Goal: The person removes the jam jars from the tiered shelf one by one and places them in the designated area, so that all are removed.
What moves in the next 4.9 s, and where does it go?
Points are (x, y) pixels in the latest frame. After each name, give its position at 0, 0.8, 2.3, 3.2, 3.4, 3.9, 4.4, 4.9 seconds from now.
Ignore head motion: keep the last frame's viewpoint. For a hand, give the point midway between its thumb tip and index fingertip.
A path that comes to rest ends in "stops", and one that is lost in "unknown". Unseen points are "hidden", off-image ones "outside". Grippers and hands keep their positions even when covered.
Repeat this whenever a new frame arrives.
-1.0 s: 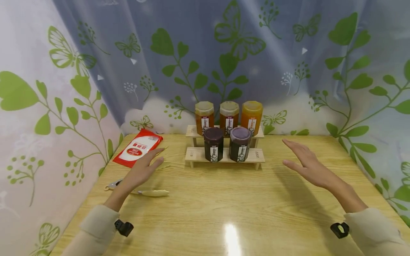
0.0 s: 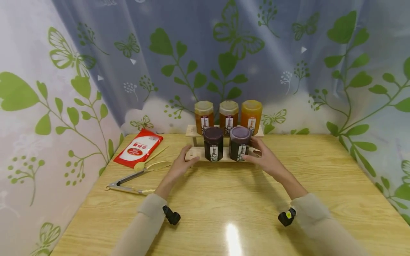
dark jam jar with light purple lid: (239, 144) (239, 144) (272, 147) (307, 142) (310, 143) (315, 144) stops
right hand: (244, 144) (238, 141) (267, 144) (302, 137) (305, 137) (315, 138) (316, 139) (312, 139)

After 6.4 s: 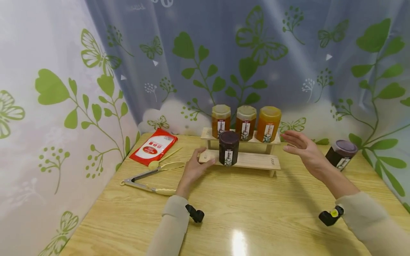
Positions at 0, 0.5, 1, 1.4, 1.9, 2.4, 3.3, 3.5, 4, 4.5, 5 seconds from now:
dark jam jar with dark purple lid: (229, 149) (229, 149) (229, 149) (229, 149) (229, 149) (228, 148) (241, 155) (248, 156) (269, 155) (285, 154) (301, 147)
right hand: (280, 137) (266, 140) (249, 144) (241, 143) (232, 145) (230, 144) (240, 150) (247, 150) (266, 150) (282, 148) (298, 141)

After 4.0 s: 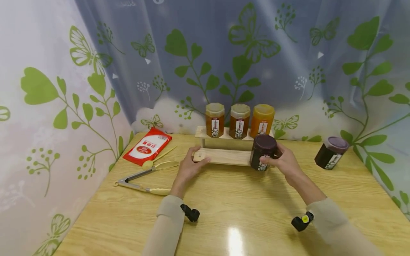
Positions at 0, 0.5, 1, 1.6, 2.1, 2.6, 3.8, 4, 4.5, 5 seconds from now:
dark jam jar with dark purple lid: (263, 153) (278, 151) (294, 144) (299, 147) stops
right hand: (260, 148) (276, 146) (291, 139) (298, 140) (298, 142) (300, 141) (287, 119) (278, 119) (264, 119) (257, 120)

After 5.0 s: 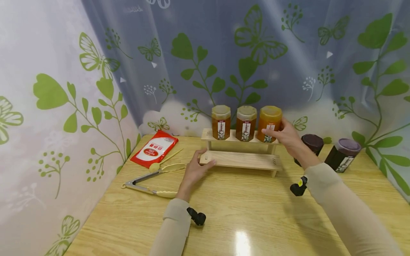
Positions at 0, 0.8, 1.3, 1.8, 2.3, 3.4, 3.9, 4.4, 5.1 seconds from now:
orange jam jar with yellow lid: (269, 124) (276, 131) (287, 139) (308, 158) (337, 174) hidden hidden hidden (353, 176)
right hand: (263, 122) (270, 130) (280, 138) (300, 156) (326, 170) unknown

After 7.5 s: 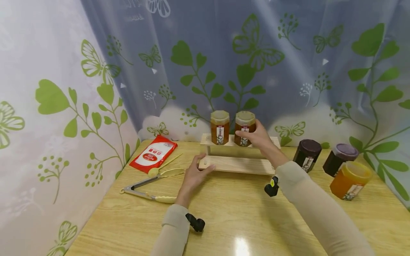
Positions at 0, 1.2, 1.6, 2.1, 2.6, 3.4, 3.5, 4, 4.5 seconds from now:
brown jam jar with pale lid: (245, 129) (260, 140) (277, 144) (299, 160) (311, 171) (313, 174) stops
right hand: (241, 126) (257, 136) (271, 141) (294, 152) (306, 162) (305, 167) (305, 167) (307, 158) (303, 143)

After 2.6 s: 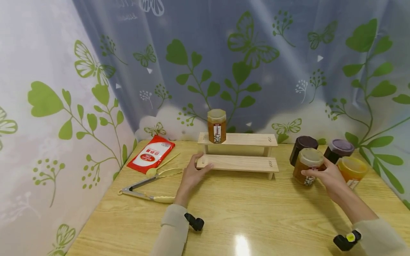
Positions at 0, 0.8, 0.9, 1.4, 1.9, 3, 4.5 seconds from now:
right hand: (302, 159) (302, 164) (302, 164) (304, 155) (299, 140) (247, 127) (215, 123)

